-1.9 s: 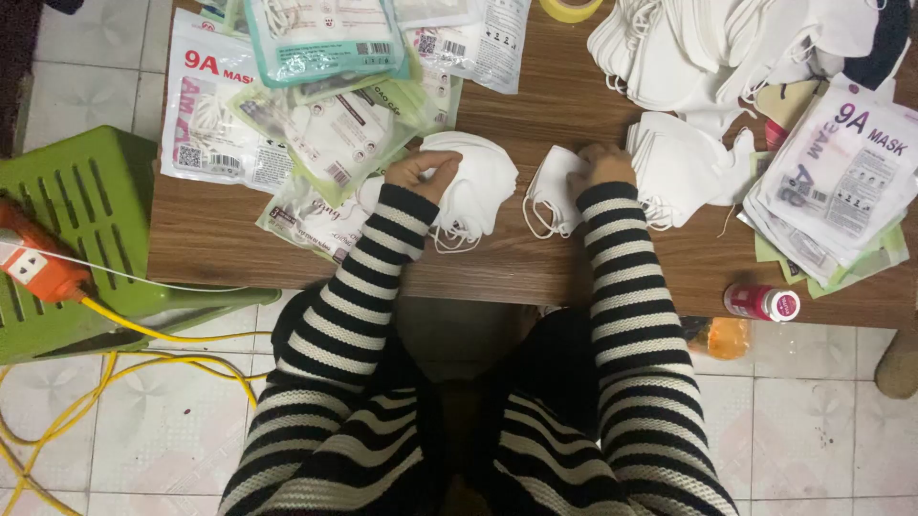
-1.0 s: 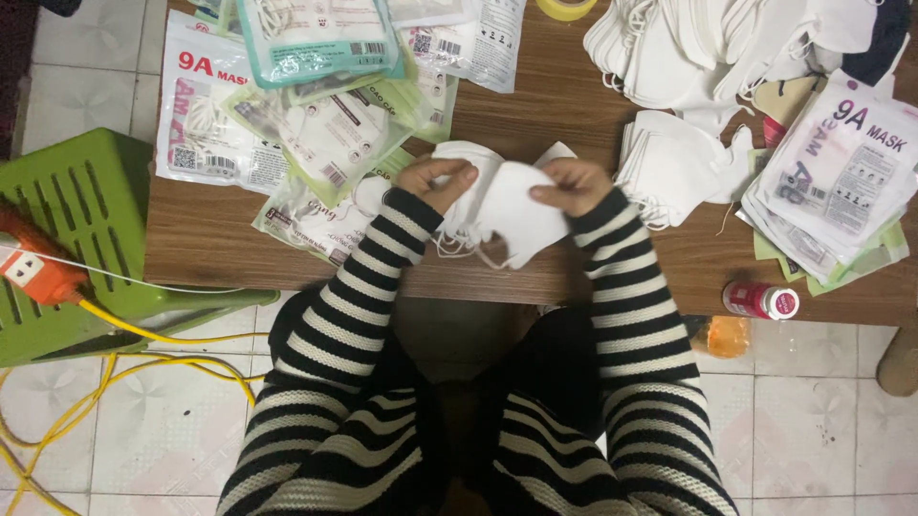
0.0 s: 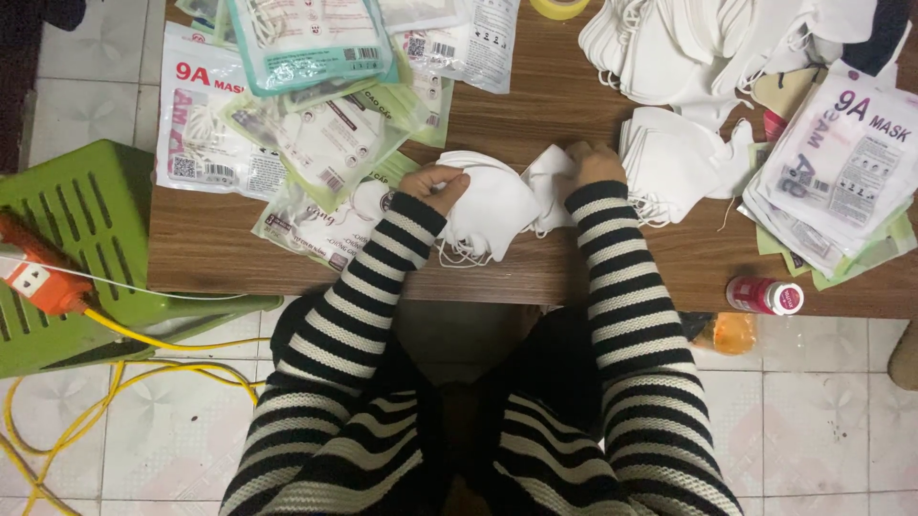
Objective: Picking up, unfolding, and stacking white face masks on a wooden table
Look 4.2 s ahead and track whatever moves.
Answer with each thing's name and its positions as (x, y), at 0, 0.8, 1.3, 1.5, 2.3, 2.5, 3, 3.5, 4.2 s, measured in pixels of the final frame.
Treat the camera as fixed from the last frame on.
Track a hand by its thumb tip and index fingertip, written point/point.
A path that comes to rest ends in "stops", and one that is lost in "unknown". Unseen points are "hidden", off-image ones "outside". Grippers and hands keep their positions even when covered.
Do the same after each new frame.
stack of white face masks: (476, 204) (476, 201) (479, 200) (476, 192) (484, 205) (484, 206) (489, 205) (495, 210) (484, 190)
white face mask: (551, 186) (549, 194) (566, 162) (577, 153) (502, 221) (502, 222) (509, 219) (504, 213) (490, 184)
left hand: (464, 176)/(463, 174) (462, 176)/(462, 176) (467, 175)/(463, 172) (457, 167)/(457, 164) (473, 175)/(474, 172) (475, 180)/(475, 176) (475, 178)/(477, 178) (479, 185)/(473, 182) (457, 161)/(453, 154)
right hand: (559, 177)/(573, 154) (557, 189)/(569, 172) (582, 157)/(596, 145) (592, 146)/(607, 133) (508, 198)/(514, 183) (505, 198)/(511, 184) (512, 193)/(521, 180) (637, 145)/(651, 132) (672, 157)/(686, 142)

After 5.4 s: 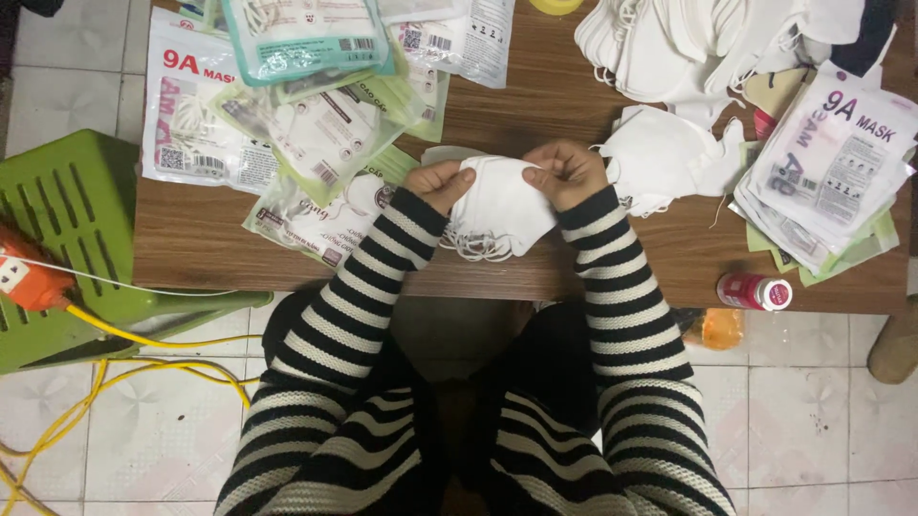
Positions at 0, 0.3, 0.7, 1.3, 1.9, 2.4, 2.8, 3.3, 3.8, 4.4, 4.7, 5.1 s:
stack of white face masks: (488, 204) (488, 204) (484, 200) (486, 191) (473, 187) (486, 201) (466, 172) (465, 182) (489, 196) (481, 188) (480, 189) (469, 185)
white face mask: (505, 201) (505, 203) (522, 206) (495, 189) (479, 180) hidden hidden hidden hidden hidden hidden hidden
white face mask: hidden hidden hidden (631, 146) (627, 138) (508, 204) (524, 196) (518, 194) (506, 194) (491, 181) (488, 184) hidden
white face mask: hidden hidden hidden hidden hidden hidden hidden hidden hidden (647, 145) (648, 145) (554, 161)
left hand: (468, 174)/(476, 174) (480, 183)/(484, 174) (470, 172)/(475, 167) (457, 166)/(450, 132) (457, 168)/(462, 154) (484, 182)/(480, 172) (432, 142)/(432, 144) (449, 152)/(451, 150) (476, 173)/(472, 164) (445, 155)/(453, 145) (455, 181)/(463, 166) (468, 167)/(465, 157)
right hand: (525, 172)/(531, 161) (521, 172)/(528, 162) (540, 172)/(545, 161) (631, 136)/(645, 117) (631, 140)/(653, 128) (505, 199)/(512, 180) (555, 185)/(558, 163) (548, 184)/(545, 167) (530, 179)/(527, 164) (643, 150)/(705, 120) (660, 146)/(685, 131) (561, 159)/(586, 134)

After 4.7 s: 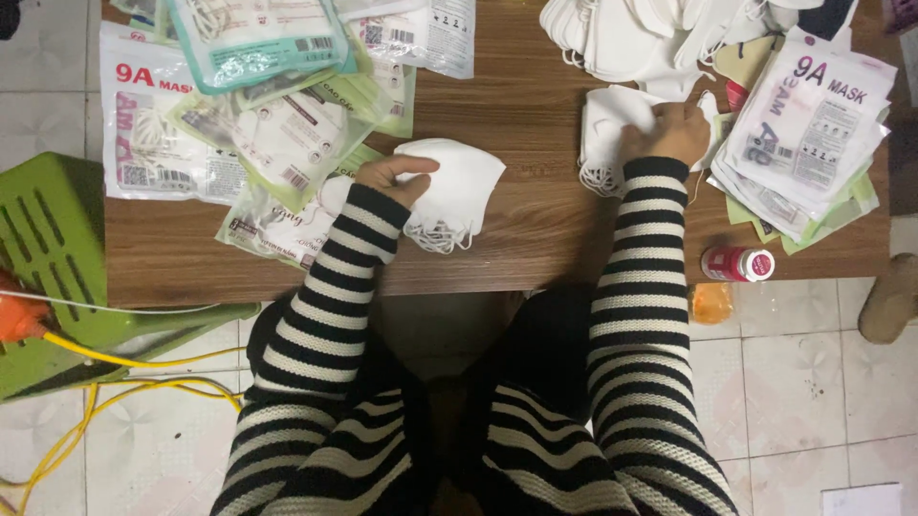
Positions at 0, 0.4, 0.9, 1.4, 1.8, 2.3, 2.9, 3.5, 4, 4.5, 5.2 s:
stack of white face masks: (452, 186) (440, 184) (443, 177) (404, 142) (427, 170) (448, 177) (458, 183) (448, 185) (446, 176) (447, 177) (449, 186)
white face mask: (620, 129) (525, 152) (460, 188) (536, 134) (471, 162) (460, 172) (467, 177) hidden hidden hidden hidden
white face mask: hidden hidden hidden hidden hidden hidden (615, 133) (609, 137) (561, 140) (556, 134) (464, 178)
left hand: (426, 181)/(432, 164) (436, 165)/(433, 155) (420, 155)/(423, 154) (360, 122)/(366, 123) (410, 147)/(413, 146) (419, 153)/(420, 154) (423, 157)/(425, 157) (417, 154)/(417, 153) (407, 146)/(413, 139) (404, 146)/(415, 137) (417, 152)/(428, 146)
right hand: (632, 129)/(655, 112) (531, 150)/(554, 123) (469, 192)/(477, 157) (572, 127)/(576, 115) (503, 150)/(505, 141) (500, 155)/(502, 144) (616, 138)/(664, 107) (616, 146)/(645, 119) (592, 131)/(599, 106) (563, 124)/(577, 109) (470, 164)/(483, 155)

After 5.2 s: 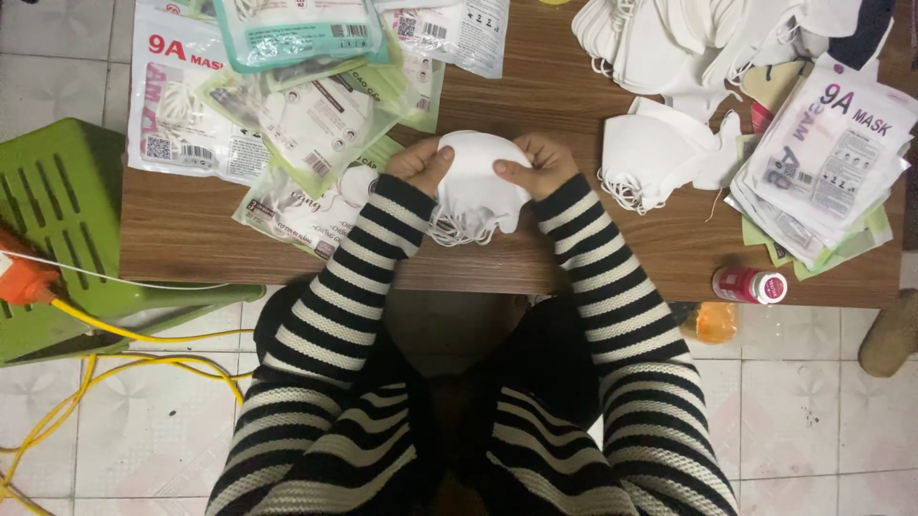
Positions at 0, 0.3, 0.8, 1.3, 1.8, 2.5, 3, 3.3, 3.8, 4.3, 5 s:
stack of white face masks: (473, 183) (473, 181) (475, 176) (465, 176) (471, 178) (436, 138) (461, 157) (460, 160) (463, 175) (466, 177) (447, 147)
white face mask: (640, 152) (640, 152) (631, 149) (529, 159) (477, 180) (445, 127) (473, 150) hidden hidden hidden hidden
white face mask: hidden hidden hidden hidden hidden (646, 146) (638, 146) (632, 134) (498, 169) (480, 183) (501, 173)
left hand: (445, 148)/(456, 143) (441, 149)/(449, 142) (442, 139)/(444, 139) (440, 142)/(447, 137) (445, 146)/(452, 138) (379, 115)/(381, 95) (416, 126)/(416, 112) (416, 125)/(420, 114) (443, 143)/(448, 138) (445, 143)/(451, 136) (396, 113)/(400, 106)
right hand: (496, 164)/(509, 156) (522, 146)/(534, 131) (629, 158)/(666, 127) (522, 160)/(533, 144) (475, 175)/(492, 170) (540, 132)/(551, 117) (634, 154)/(677, 128) (621, 136)/(655, 130) (495, 169)/(501, 138) (477, 184)/(487, 162) (534, 158)/(534, 129)

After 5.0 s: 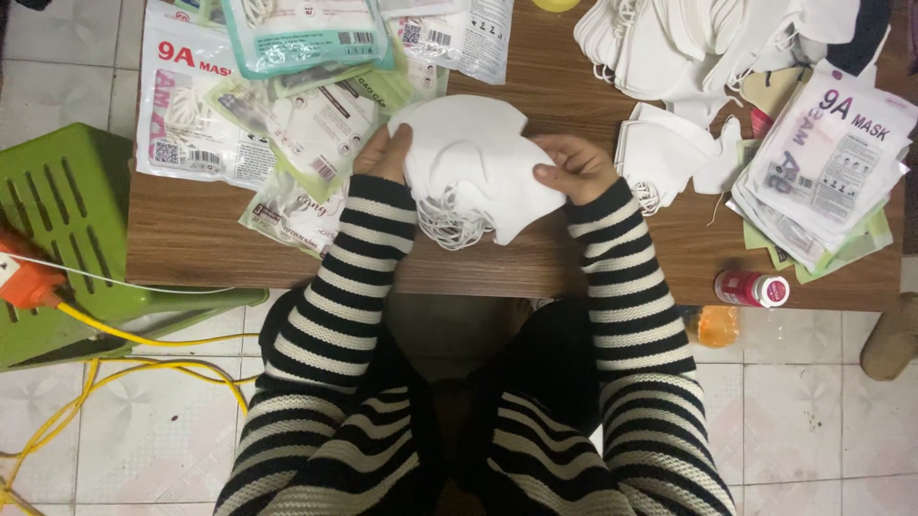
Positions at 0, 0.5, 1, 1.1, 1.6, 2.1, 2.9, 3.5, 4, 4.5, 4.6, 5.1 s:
stack of white face masks: (452, 158) (456, 163) (472, 186) (472, 186) (479, 188) (479, 175) (477, 178) (476, 181) (474, 189) (459, 201) (463, 202) (451, 222)
white face mask: (505, 183) (542, 169) (488, 188) (488, 188) (484, 185) hidden hidden hidden hidden hidden hidden hidden
white face mask: hidden hidden hidden hidden (657, 157) (657, 157) (650, 161) (603, 134) (485, 187) (462, 172) (443, 147) (417, 136)
left hand: (402, 125)/(406, 118) (416, 131)/(420, 119) (438, 144)/(452, 143) (437, 145)/(450, 146) (463, 167)/(461, 134) (449, 169)/(457, 144) (454, 167)/(459, 146) (468, 165)/(463, 150) (465, 156)/(464, 156) (432, 147)/(421, 128) (411, 132)/(392, 108) (371, 120)/(372, 115)
right hand: (537, 169)/(537, 141) (558, 163)/(582, 155) (520, 163)/(517, 139) (519, 163)/(516, 140) (492, 190)/(505, 152) (661, 149)/(673, 126) (663, 162)/(687, 146) (642, 120)/(655, 122) (514, 156)/(520, 153) (499, 158)/(511, 138) (478, 178)/(488, 155) (452, 218)/(469, 158)

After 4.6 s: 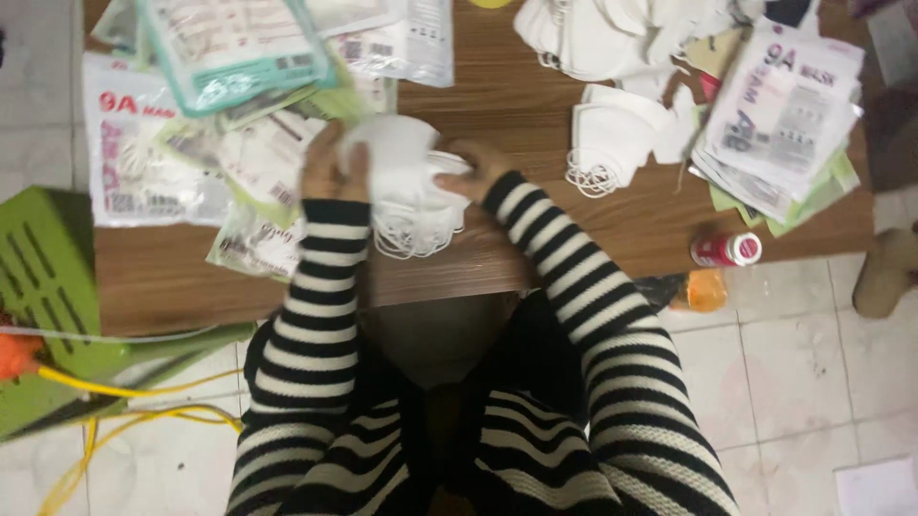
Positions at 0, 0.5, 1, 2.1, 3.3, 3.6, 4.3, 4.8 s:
stack of white face masks: (425, 208) (417, 229) (578, 141) stops
white face mask: (390, 155) (362, 147) (429, 195) (425, 218) hidden hidden hidden hidden
white face mask: hidden hidden hidden (492, 189) (465, 215) (463, 217) (450, 199) (432, 199)
white face mask: hidden hidden hidden hidden hidden hidden (588, 130) (489, 205)
left hand: (361, 145)/(339, 125) (317, 138)/(318, 133) (384, 184)/(392, 169) (405, 194)/(410, 179) (418, 192)/(432, 184) (429, 198)/(440, 190) (409, 178)/(417, 175) (421, 186)/(428, 178)
right hand: (439, 183)/(446, 160) (419, 226)/(430, 166) (588, 149)/(620, 89) (518, 170)/(517, 134) (486, 188)/(485, 175) (480, 192)/(480, 180) (604, 119)/(613, 109) (500, 175)/(508, 162)

